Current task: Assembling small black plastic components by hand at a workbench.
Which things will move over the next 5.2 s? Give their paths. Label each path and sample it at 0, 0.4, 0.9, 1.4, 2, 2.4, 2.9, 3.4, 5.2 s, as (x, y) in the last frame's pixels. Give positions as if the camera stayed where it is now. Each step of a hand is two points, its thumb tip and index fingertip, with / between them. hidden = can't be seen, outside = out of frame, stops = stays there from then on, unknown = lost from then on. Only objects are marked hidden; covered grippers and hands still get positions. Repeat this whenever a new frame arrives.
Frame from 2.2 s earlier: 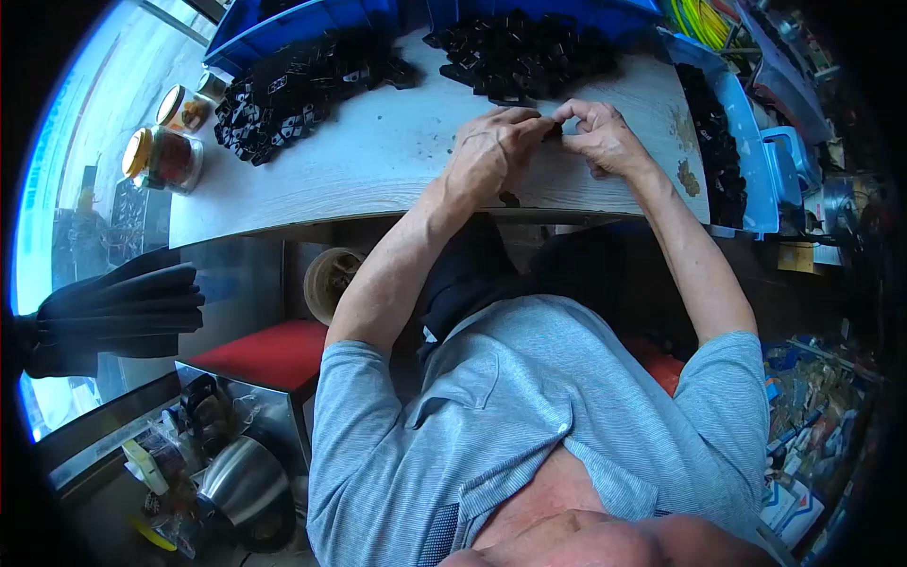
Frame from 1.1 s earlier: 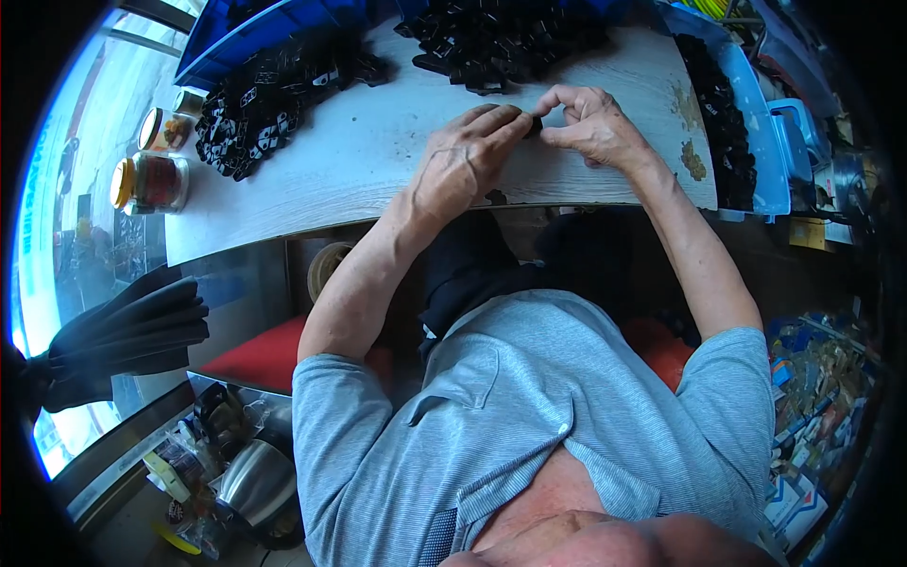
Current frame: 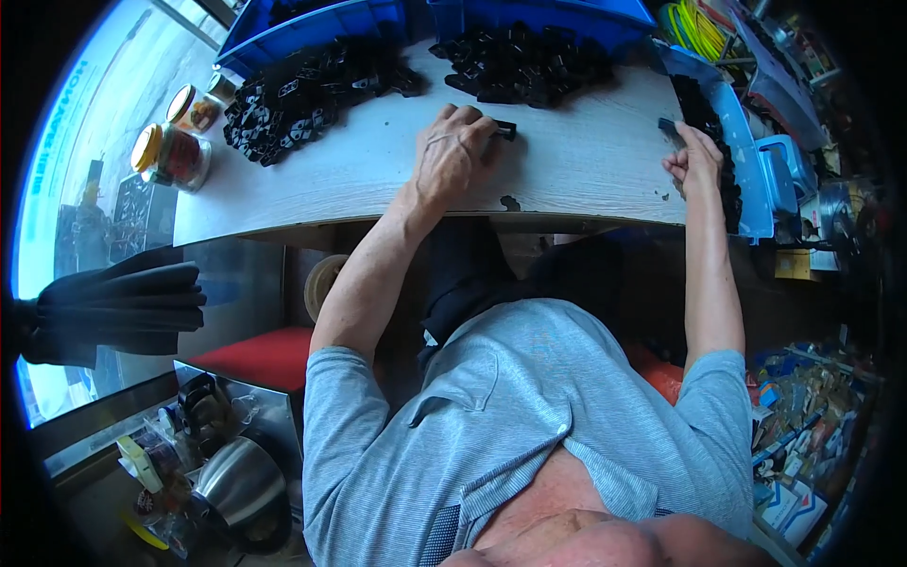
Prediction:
black plastic clip insert: hidden hidden hidden (434, 114) (425, 116) (442, 120) (427, 109) (479, 121) hidden
left hand: (497, 138)/(491, 125) (400, 77)/(405, 59) (408, 112)/(419, 93) (435, 143)/(447, 125) (430, 142)/(425, 123) (438, 121)/(428, 101) (422, 116)/(418, 103) (474, 130)/(471, 109) (470, 151)/(488, 127)
right hand: (676, 122)/(678, 126) (614, 124)/(617, 119) (513, 130)/(523, 107) (501, 131)/(519, 134) (505, 128)/(515, 131) (504, 125)/(511, 121) (501, 132)/(493, 105) (498, 128)/(503, 132) (492, 148)/(489, 130)

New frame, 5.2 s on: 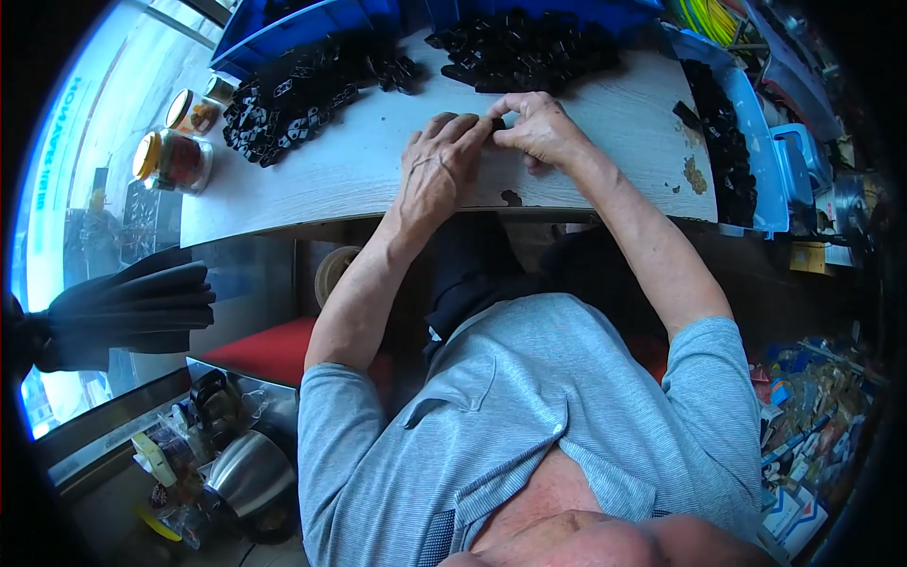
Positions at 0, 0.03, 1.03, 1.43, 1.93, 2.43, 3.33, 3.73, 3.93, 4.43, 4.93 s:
black plastic clip insert: hidden hidden (427, 106) (445, 112) (502, 112) hidden hidden hidden hidden hidden hidden
black plastic clip housing: hidden hidden hidden (534, 68) (518, 124) (535, 121) (546, 123) (539, 113) (569, 99) hidden hidden
black plastic clip insert: hidden hidden (397, 89) (397, 89) (397, 89) (397, 89) (397, 89) (411, 96) (418, 100) (435, 109) (434, 103)
left hand: (470, 143)/(487, 118) (467, 141)/(485, 116) (426, 113)/(419, 97) (444, 123)/(438, 114) (491, 121)/(496, 100) (513, 121)/(536, 110) (514, 139)/(545, 116) (429, 86)/(427, 60) (399, 90)/(405, 75) (427, 118)/(429, 107) (435, 118)/(432, 93)
right hand: (492, 139)/(489, 121) (494, 139)/(491, 121) (557, 77)/(567, 74) (529, 74)/(536, 72) (528, 132)/(530, 119) (537, 135)/(531, 113) (539, 134)/(533, 117) (539, 127)/(545, 112) (575, 110)/(584, 102) (606, 83)/(611, 75) (535, 95)/(544, 93)

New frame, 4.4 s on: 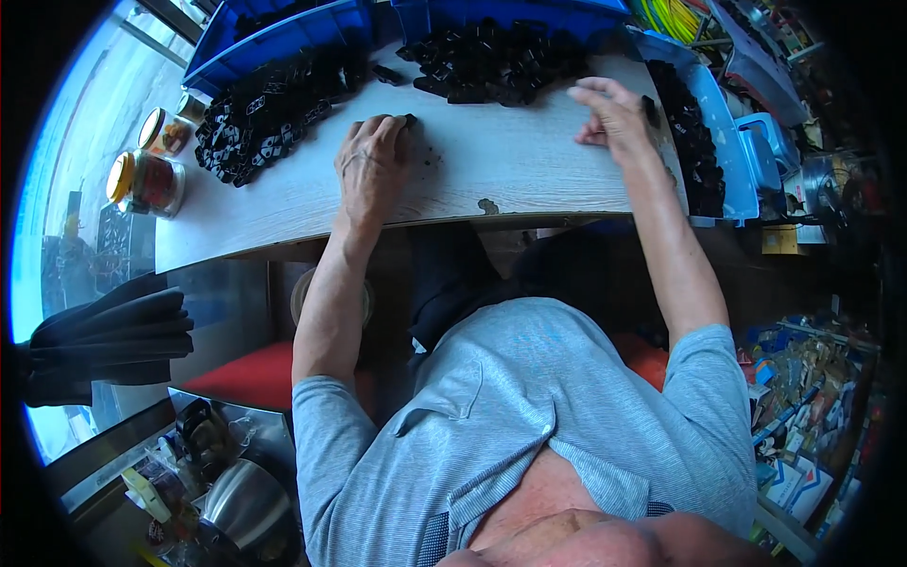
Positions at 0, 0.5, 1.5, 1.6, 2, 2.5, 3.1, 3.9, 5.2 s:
black plastic clip insert: (410, 122) (409, 115) (456, 101) (456, 103) (462, 110) (478, 123) hidden hidden hidden
black plastic clip housing: hidden (507, 101) (497, 118) (497, 119) (495, 121) (488, 143) (497, 143) (610, 92) hidden
black plastic clip insert: (388, 75) (388, 75) (388, 75) (388, 75) (388, 75) (388, 75) (388, 75) (392, 78) (481, 125)
left hand: (402, 131)/(403, 120) (409, 131)/(406, 106) (454, 114)/(451, 96) (454, 115)/(452, 98) (458, 122)/(454, 104) (462, 138)/(466, 112) (469, 160)/(486, 137) (401, 81)/(388, 73) (472, 132)/(475, 114)
right hand: (576, 90)/(580, 81) (507, 104)/(515, 102) (494, 131)/(495, 125) (497, 131)/(498, 120) (499, 134)/(495, 107) (486, 155)/(482, 132) (492, 158)/(480, 139) (606, 102)/(611, 98) (493, 136)/(485, 110)

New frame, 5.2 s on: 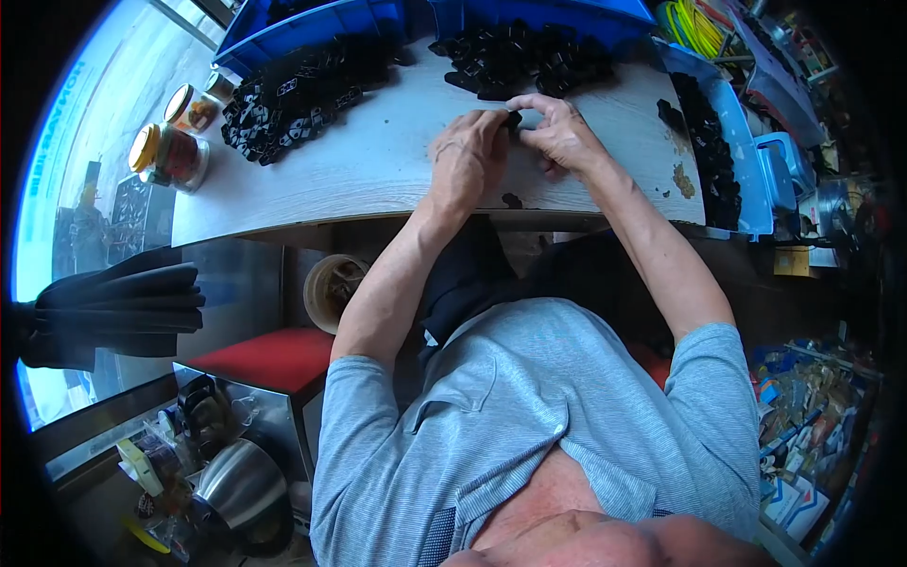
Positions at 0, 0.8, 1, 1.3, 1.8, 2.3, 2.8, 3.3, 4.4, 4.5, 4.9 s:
black plastic clip housing: (516, 130) (514, 128) (515, 130) (542, 123) hidden hidden hidden hidden hidden hidden hidden
black plastic clip insert: hidden hidden hidden hidden (399, 96) (459, 117) (482, 122) (501, 117) hidden hidden hidden
black plastic clip housing: hidden hidden hidden hidden (548, 90) (537, 95) (528, 113) (518, 126) (533, 125) (533, 126) (526, 126)
left hand: (499, 128)/(503, 111) (484, 157)/(509, 127) (486, 158)/(509, 130) (370, 111)/(365, 83) (388, 124)/(399, 93) (455, 131)/(454, 111) (475, 133)/(473, 110) (490, 126)/(494, 105) (510, 131)/(528, 118) (508, 135)/(527, 119) (474, 121)/(479, 92)
right hand: (519, 133)/(512, 108) (518, 140)/(504, 121) (516, 141)/(508, 123) (546, 134)/(554, 120) (602, 100)/(608, 99) (534, 107)/(545, 109) (533, 121)/(532, 100) (528, 129)/(530, 111) (538, 136)/(529, 114) (536, 138)/(528, 116) (531, 134)/(535, 120)

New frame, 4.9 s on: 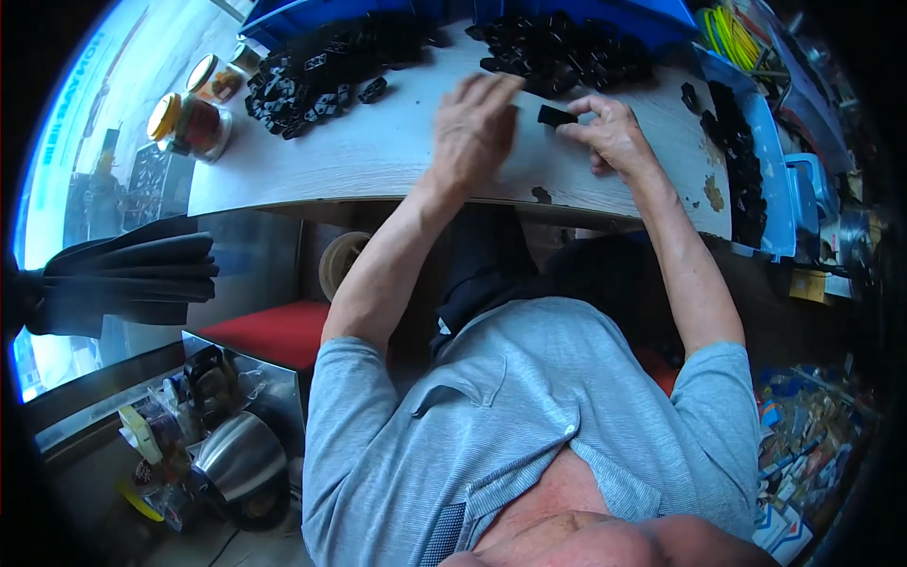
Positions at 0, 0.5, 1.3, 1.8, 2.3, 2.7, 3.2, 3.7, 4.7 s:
black plastic clip housing: (557, 118) (677, 113) hidden hidden hidden hidden hidden hidden hidden
black plastic clip insert: (373, 89) (424, 91) (493, 107) (527, 98) hidden hidden hidden hidden hidden
black plastic clip housing: hidden hidden (559, 81) (546, 120) (563, 120) (578, 118) (570, 127) (568, 120) (555, 119)
left hand: (504, 108)/(512, 79) (415, 109)/(416, 85) (479, 120)/(487, 98) (517, 111)/(522, 88) (543, 112)/(566, 102) (559, 119)/(577, 106) (549, 130)/(574, 108) (545, 128)/(568, 105) (419, 73)/(432, 52)
right hand: (563, 127)/(567, 113) (677, 101)/(680, 101) (555, 79)/(561, 83) (560, 121)/(567, 103) (565, 131)/(558, 114) (571, 132)/(565, 113) (573, 138)/(564, 119) (568, 135)/(559, 113) (554, 132)/(558, 114)

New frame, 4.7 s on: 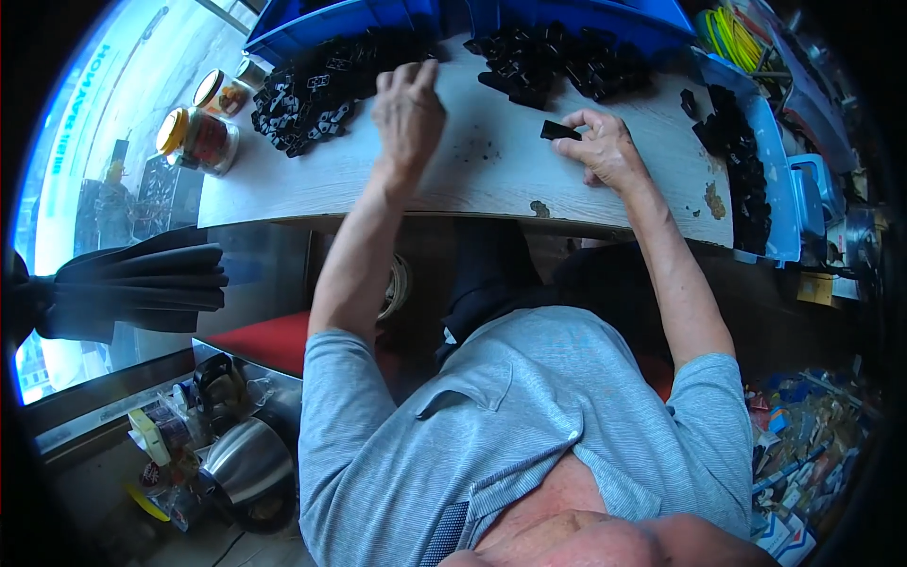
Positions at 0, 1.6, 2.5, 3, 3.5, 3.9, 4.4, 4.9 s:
black plastic clip insert: hidden (506, 128) (572, 116) hidden hidden hidden hidden hidden
black plastic clip housing: hidden (613, 85) (584, 128) (599, 132) (593, 136) (601, 124) hidden hidden
black plastic clip insert: hidden hidden hidden hidden hidden hidden (464, 94) (481, 105)
left hand: (426, 87)/(438, 66) (489, 141)/(500, 118) (558, 125)/(567, 107) (575, 129)/(596, 120) (562, 147)/(592, 122) (422, 80)/(439, 56) (447, 110)/(469, 88) (467, 114)/(481, 93)
right hand: (558, 145)/(562, 127) (606, 91)/(610, 76) (583, 140)/(590, 117) (594, 144)/(586, 125) (588, 147)/(582, 132) (604, 134)/(612, 123) (659, 110)/(665, 105) (607, 107)/(615, 104)

